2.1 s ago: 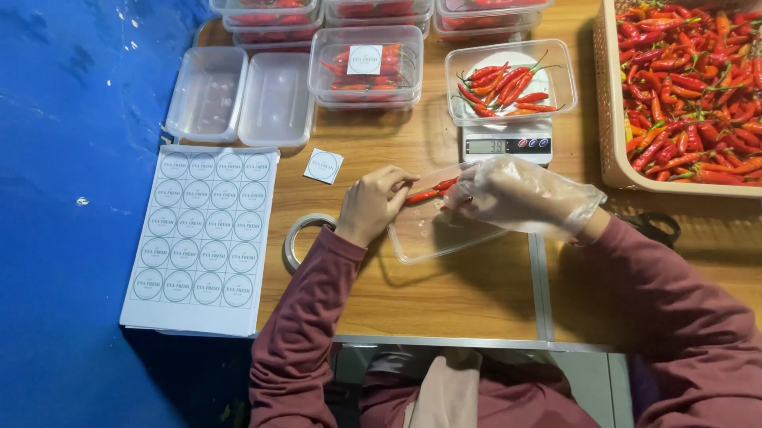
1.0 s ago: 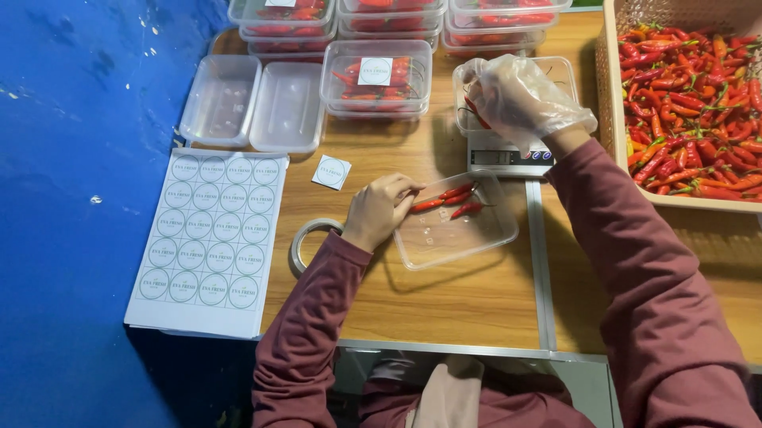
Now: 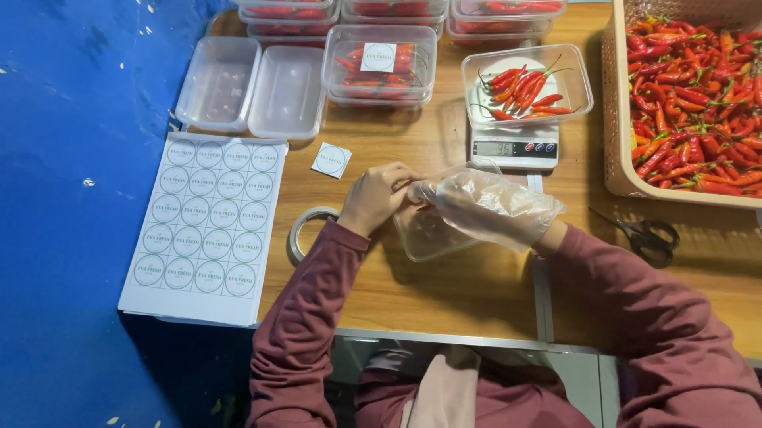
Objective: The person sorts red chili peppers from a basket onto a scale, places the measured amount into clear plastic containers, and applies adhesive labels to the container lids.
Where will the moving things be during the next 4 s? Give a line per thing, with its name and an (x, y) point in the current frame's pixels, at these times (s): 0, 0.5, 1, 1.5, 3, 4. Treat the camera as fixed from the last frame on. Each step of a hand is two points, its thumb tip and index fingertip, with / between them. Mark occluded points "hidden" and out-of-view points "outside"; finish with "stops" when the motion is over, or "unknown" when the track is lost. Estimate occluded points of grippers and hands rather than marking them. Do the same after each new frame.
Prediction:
red chili pepper: (450, 170) (437, 208) (436, 202) (438, 202) hidden hidden
left hand: (413, 185)/(421, 181) (424, 190)/(423, 182) (426, 215)/(426, 203) (423, 213)/(426, 200) (436, 218)/(432, 209) (431, 218)/(428, 207)
right hand: (389, 187)/(390, 192) (474, 189)/(464, 180) (452, 199)/(455, 191) (453, 195)/(452, 162) (459, 210)/(465, 211) (467, 196)/(480, 194)

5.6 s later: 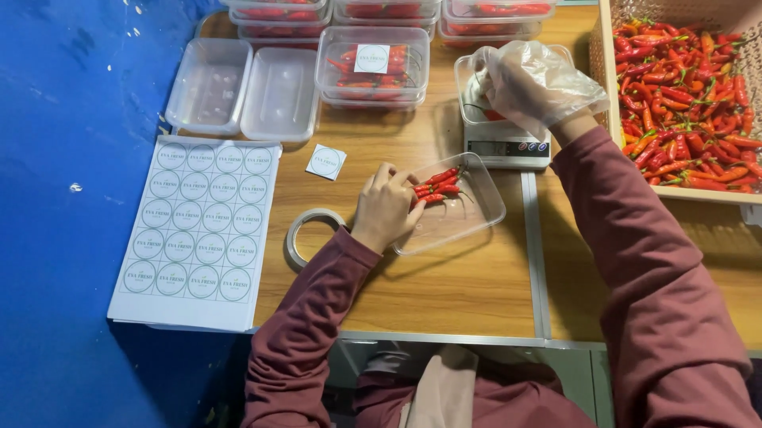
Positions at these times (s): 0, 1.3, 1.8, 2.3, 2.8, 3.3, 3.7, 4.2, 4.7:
short red chili pepper: (493, 115) (493, 115) (493, 115) (493, 115) (493, 115) (493, 115) (493, 115) (488, 112) (435, 220)
left hand: (424, 201)/(407, 208) (426, 210)/(426, 202) (429, 210)/(428, 205) (438, 212)/(436, 206) (429, 205)/(424, 199) (436, 204)/(424, 196) (439, 202)/(425, 196) (441, 202)/(424, 194) (434, 202)/(424, 197)
right hand: (504, 79)/(486, 82) (443, 206)/(433, 182) (469, 207)/(453, 140) (504, 186)/(472, 171) (492, 193)/(480, 191) (457, 196)/(439, 179) (501, 101)/(502, 89) (502, 85)/(507, 85) (444, 208)/(447, 192)

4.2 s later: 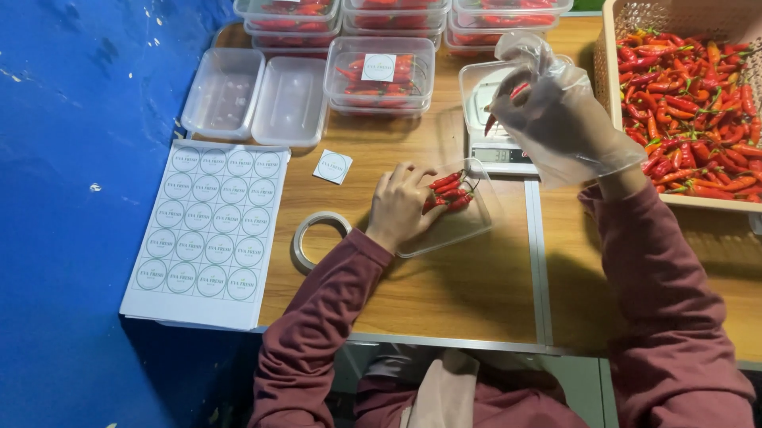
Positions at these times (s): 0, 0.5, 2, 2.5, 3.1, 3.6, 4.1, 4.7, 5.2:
short red chili pepper: (491, 121) (438, 226) hidden hidden hidden hidden hidden hidden hidden
long red chili pepper: hidden (515, 98) (515, 98) (510, 89) (440, 179) (435, 205) (448, 212) stops
orange-red chili pepper: hidden (497, 100) (497, 100) (497, 100) (497, 100) (497, 100) (478, 132) (455, 173) (405, 195)
left hand: (445, 208)/(429, 200) (438, 209)/(428, 204) (429, 213)/(415, 214) (428, 213)/(415, 213) (423, 215)/(417, 209) (432, 216)/(417, 208) (440, 214)/(415, 214) (409, 181)/(406, 182) (403, 205)/(404, 190)
right hand: (504, 95)/(510, 95) (447, 214)/(450, 199) (540, 60)/(520, 48) (549, 67)/(537, 48) (482, 173)/(471, 149) (470, 173)/(462, 161) (507, 85)/(514, 56) (461, 169)/(463, 159) (420, 230)/(422, 205)

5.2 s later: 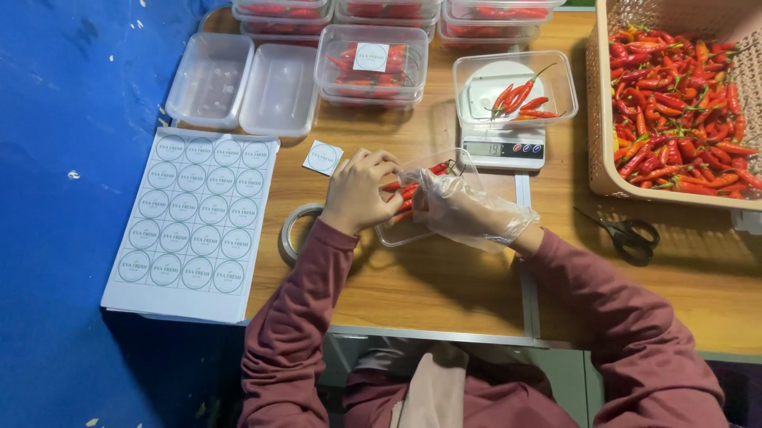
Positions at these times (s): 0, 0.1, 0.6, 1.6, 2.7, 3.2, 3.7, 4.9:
red chili pepper: hidden hidden hidden hidden (508, 98) (498, 88) (486, 77) (415, 190)
left hand: (395, 196)/(397, 181) (396, 205)/(395, 182) (420, 219)/(407, 213) (416, 216)/(407, 214) (409, 213)/(404, 208) (419, 207)/(407, 208) (404, 184)/(396, 187) (404, 214)/(399, 206)
right hand: (413, 222)/(414, 196) (403, 225)/(413, 201) (530, 78)/(536, 28) (514, 82)/(514, 87) (476, 194)/(458, 191) (496, 97)/(491, 87) (494, 71)/(491, 43) (436, 207)/(418, 177)

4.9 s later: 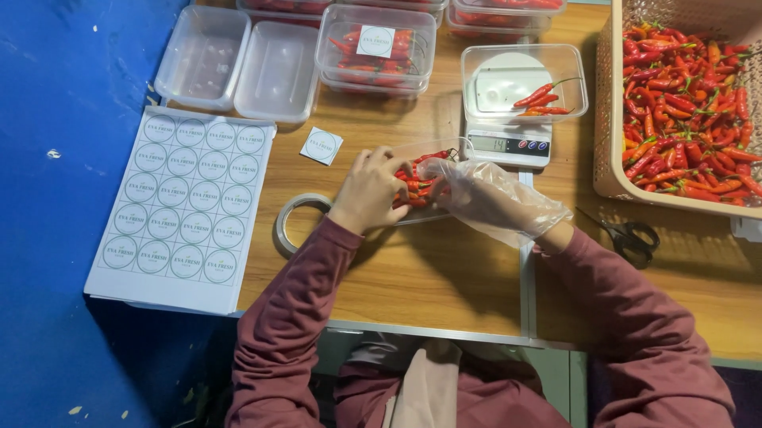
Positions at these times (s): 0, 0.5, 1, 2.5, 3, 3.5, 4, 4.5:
long-stemmed red chili pepper: (535, 95) (535, 95) (530, 95) (432, 173) hidden hidden hidden hidden
short red chili pepper: (543, 101) (543, 101) (543, 101) (543, 101) (535, 97) (459, 152) (401, 184) hidden
left hand: (406, 208)/(401, 200) (404, 203)/(409, 188) (408, 198)/(402, 192) (413, 204)/(416, 198) (419, 201)/(421, 201) (407, 191)/(421, 196) (390, 198)/(380, 189) (408, 202)/(410, 191)
right hand: (440, 202)/(423, 171) (450, 164)/(447, 138) (569, 63)/(566, 55) (476, 174)/(468, 154) (558, 77)/(543, 77) (469, 147)/(467, 132) (402, 202)/(410, 186) (443, 169)/(433, 170)

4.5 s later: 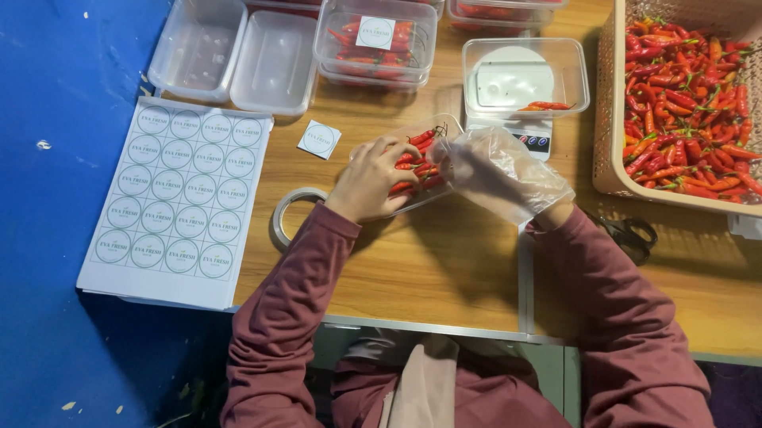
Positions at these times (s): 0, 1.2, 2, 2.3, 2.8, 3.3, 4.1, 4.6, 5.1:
orange chili pepper: (533, 107) (531, 104) hidden hidden (433, 194) stops
red chili pepper: hidden (543, 111) (543, 111) (543, 111) (543, 111) (534, 98) (410, 189) (435, 183) (435, 183)
left hand: (407, 198)/(409, 187) (413, 192)/(423, 190) (405, 196)/(415, 186) (408, 199)/(417, 189) (411, 193)/(423, 189) (411, 193)/(424, 188) (406, 200)/(410, 169) (408, 197)/(401, 186) (400, 170)/(401, 164)
right hand: (442, 166)/(433, 167) (551, 83)/(552, 82) (482, 142)/(462, 137) (458, 173)/(442, 148) (566, 79)/(554, 68) (563, 86)/(552, 87) (420, 188)/(399, 170) (455, 167)/(440, 140) (563, 85)/(546, 85)

